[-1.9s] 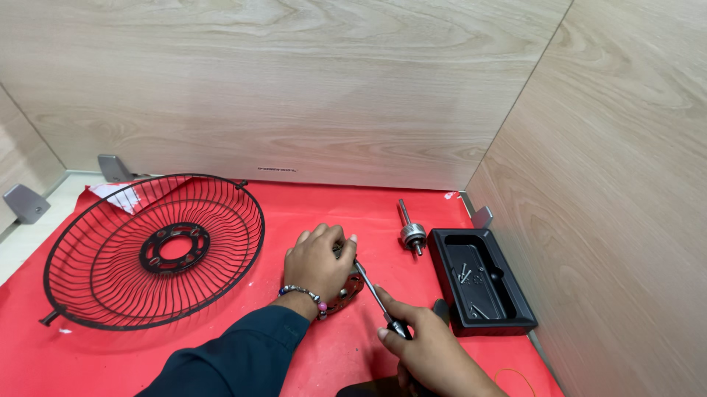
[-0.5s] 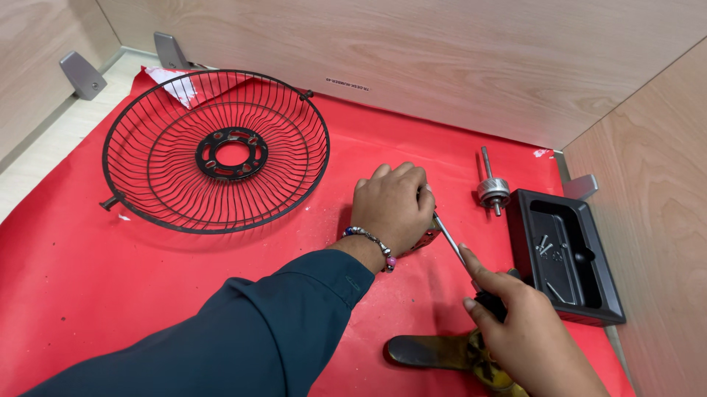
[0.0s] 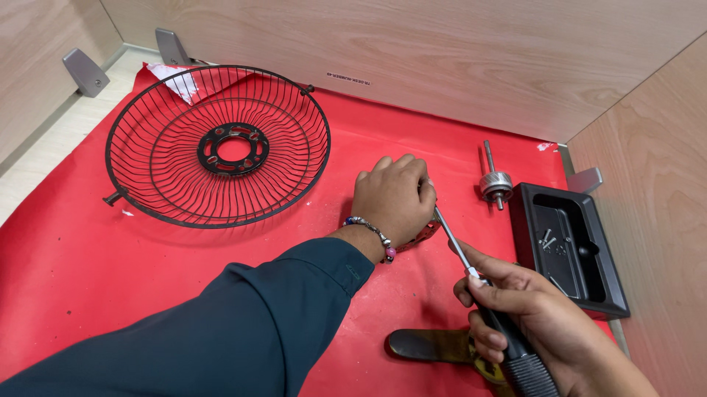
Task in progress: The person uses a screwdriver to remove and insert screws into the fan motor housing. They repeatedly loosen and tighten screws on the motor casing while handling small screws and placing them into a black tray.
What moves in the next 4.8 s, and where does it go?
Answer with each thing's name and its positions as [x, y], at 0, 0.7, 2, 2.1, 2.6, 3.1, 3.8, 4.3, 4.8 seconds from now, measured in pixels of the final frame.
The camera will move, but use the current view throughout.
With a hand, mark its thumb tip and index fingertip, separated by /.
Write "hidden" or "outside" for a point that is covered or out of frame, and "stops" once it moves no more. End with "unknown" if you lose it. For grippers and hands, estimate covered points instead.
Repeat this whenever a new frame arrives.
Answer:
black-handled screwdriver: [488, 304] [472, 300] [470, 303] [478, 309] [555, 330] [564, 333] [556, 324] [516, 315] [505, 313]
metal fan motor housing: [411, 218] [412, 216] [413, 224] [413, 224] [410, 216] [404, 214] [420, 226] [425, 230] [427, 232]
left hand: [425, 187]/[419, 188] [430, 189]/[421, 187] [436, 194]/[423, 191] [435, 194]/[422, 192] [431, 213]/[388, 158] [422, 244]/[369, 187] [445, 250]/[441, 197] [450, 225]/[439, 203] [451, 226]/[440, 210]
right hand: [474, 284]/[451, 246] [485, 276]/[461, 288] [474, 293]/[446, 284] [482, 300]/[453, 288] [568, 294]/[517, 293] [556, 300]/[513, 293] [542, 298]/[506, 293] [498, 325]/[486, 286] [481, 330]/[492, 286]

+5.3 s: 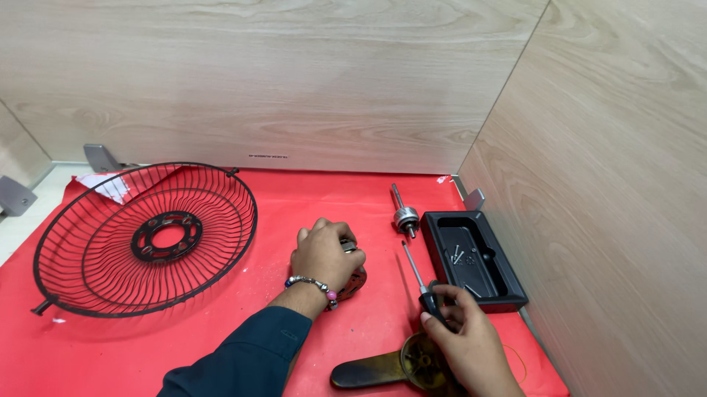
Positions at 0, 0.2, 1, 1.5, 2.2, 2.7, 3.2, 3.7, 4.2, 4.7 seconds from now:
black-handled screwdriver: [429, 302] [420, 296] [368, 273] [366, 264] [386, 273] stops
metal fan motor housing: [344, 268] [342, 265] [337, 265] [337, 265] [337, 261] [338, 262] [339, 264] [339, 268] [338, 267] [324, 255]
small silver screw: hidden hidden hidden hidden hidden hidden [456, 258] [468, 249] [430, 260] [391, 274]
left hand: [356, 256]/[351, 244] [356, 256]/[351, 245] [353, 223]/[354, 235] [360, 230]/[353, 231] [357, 228]/[351, 235] [358, 228]/[353, 234] [361, 232]/[354, 237] [361, 233]/[353, 241] [364, 255]/[356, 247] [373, 243]/[372, 213]
right hand: [423, 316]/[433, 291] [420, 310]/[435, 291] [390, 285]/[402, 264] [376, 277]/[394, 251] [458, 247]/[452, 231] [455, 253]/[453, 246] [460, 262]/[463, 253] [471, 247]/[474, 241] [435, 252]/[432, 249] [391, 282]/[390, 269]

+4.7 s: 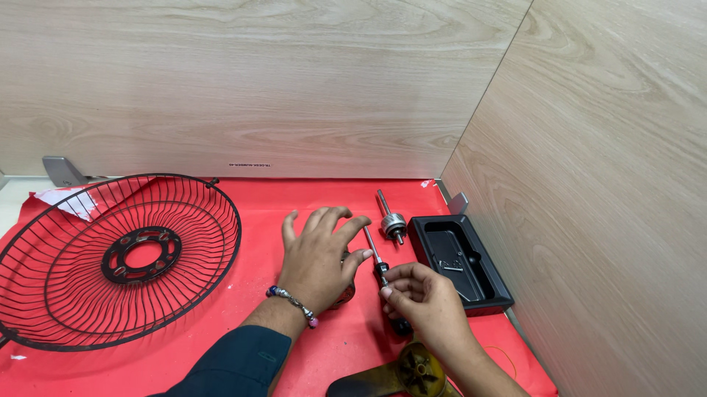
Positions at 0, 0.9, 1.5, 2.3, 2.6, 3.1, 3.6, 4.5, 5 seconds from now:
small silver screw: [384, 282] [399, 275] [394, 275] [376, 286] [399, 275] [382, 282] [391, 277] [383, 284] [361, 295]
left hand: [368, 252]/[364, 222] [391, 263]/[392, 255] [387, 263]/[386, 262] [373, 234]/[368, 264] [396, 267]/[394, 266] [383, 245]/[384, 266] [393, 262]/[390, 266] [385, 267]/[383, 277] [378, 254]/[372, 271]
right hand: [385, 290]/[383, 278] [409, 263]/[394, 290] [399, 276]/[398, 269] [385, 285]/[378, 298] [404, 270]/[394, 285] [391, 283]/[384, 294] [395, 279]/[389, 289] [389, 287]/[390, 293] [372, 296]/[376, 296]

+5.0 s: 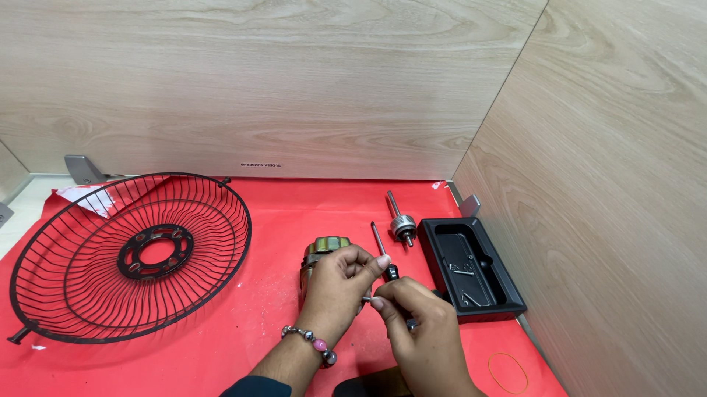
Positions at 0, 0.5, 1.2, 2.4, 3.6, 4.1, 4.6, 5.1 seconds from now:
metal fan motor housing: [323, 260] [323, 260] [323, 260] [323, 260] [323, 260] [323, 260] [337, 273] [338, 275]
small silver screw: [368, 299] [395, 277] [352, 319] outside [358, 296] [358, 268] [352, 271] [351, 273]
left hand: [386, 258]/[380, 274] [392, 283]/[396, 271] [369, 280]/[366, 284] [242, 355]/[246, 346] [310, 366]/[304, 366] [290, 250]/[298, 240] [349, 228]/[335, 241] [348, 230]/[335, 242]
right hand: [379, 300]/[383, 300] [406, 276]/[401, 288] [356, 315]/[357, 318] outside [371, 298]/[369, 295] [370, 276]/[368, 275] [359, 286]/[359, 281] [355, 283]/[359, 279]

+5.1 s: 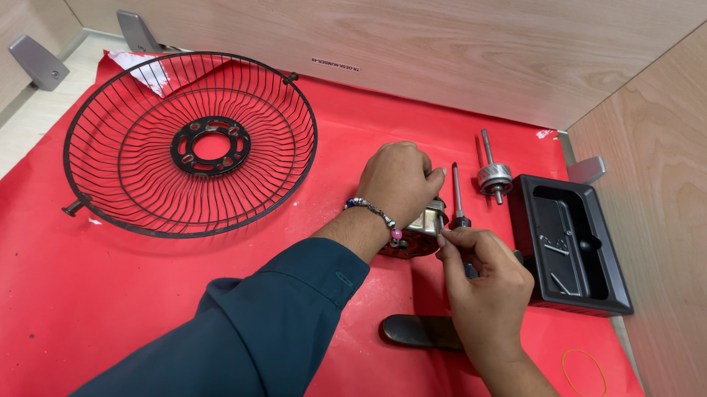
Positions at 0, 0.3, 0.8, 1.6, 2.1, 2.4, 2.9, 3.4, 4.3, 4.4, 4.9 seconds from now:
metal fan motor housing: [415, 223] [415, 223] [414, 225] [394, 207] [394, 207] [421, 219] [419, 225] stops
left hand: [440, 171]/[418, 183] [438, 174]/[420, 184] [442, 178]/[421, 184] [458, 191]/[415, 100] [475, 162]/[461, 122] [445, 234]/[431, 176] [439, 222]/[423, 184] stops
right hand: [444, 239]/[450, 236] [445, 232]/[458, 220] [450, 222]/[451, 213] [471, 198]/[472, 175] [498, 202]/[494, 193] [481, 207]/[474, 204] [445, 198]/[439, 196] [445, 193]/[442, 194] [441, 191]/[444, 184] [445, 191]/[443, 189] [442, 186]/[434, 187]

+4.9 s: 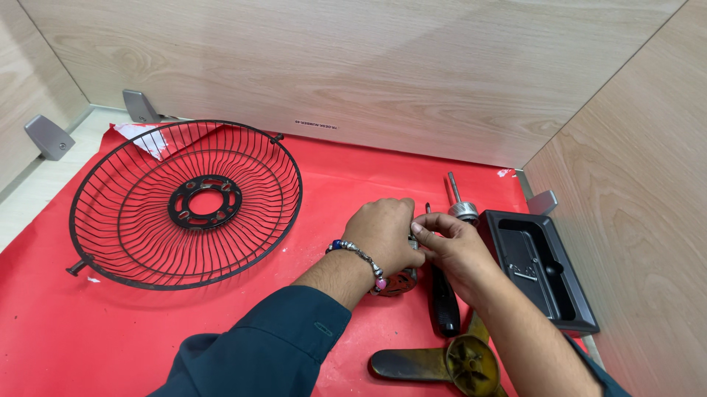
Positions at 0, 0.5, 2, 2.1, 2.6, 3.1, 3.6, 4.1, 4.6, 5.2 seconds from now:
metal fan motor housing: [397, 264] [397, 262] [397, 266] [396, 266] [396, 267] [398, 266] [400, 265] [399, 265] [400, 251] [395, 240]
left hand: [419, 256]/[402, 227] [416, 253]/[402, 226] [416, 256]/[403, 226] [416, 255]/[403, 226] [418, 260]/[410, 230] [416, 260]/[414, 230] [419, 255]/[412, 236] [419, 252]/[412, 234] [424, 257]/[410, 199] [417, 248]/[401, 203]
right hand: [416, 225]/[410, 226] [416, 229]/[418, 230] [414, 227]/[413, 233] [416, 228]/[414, 233] [417, 225]/[421, 223] [435, 224]/[415, 234] [427, 226]/[411, 234] [428, 226]/[417, 234] [425, 222]/[419, 222] [420, 224]/[419, 222]

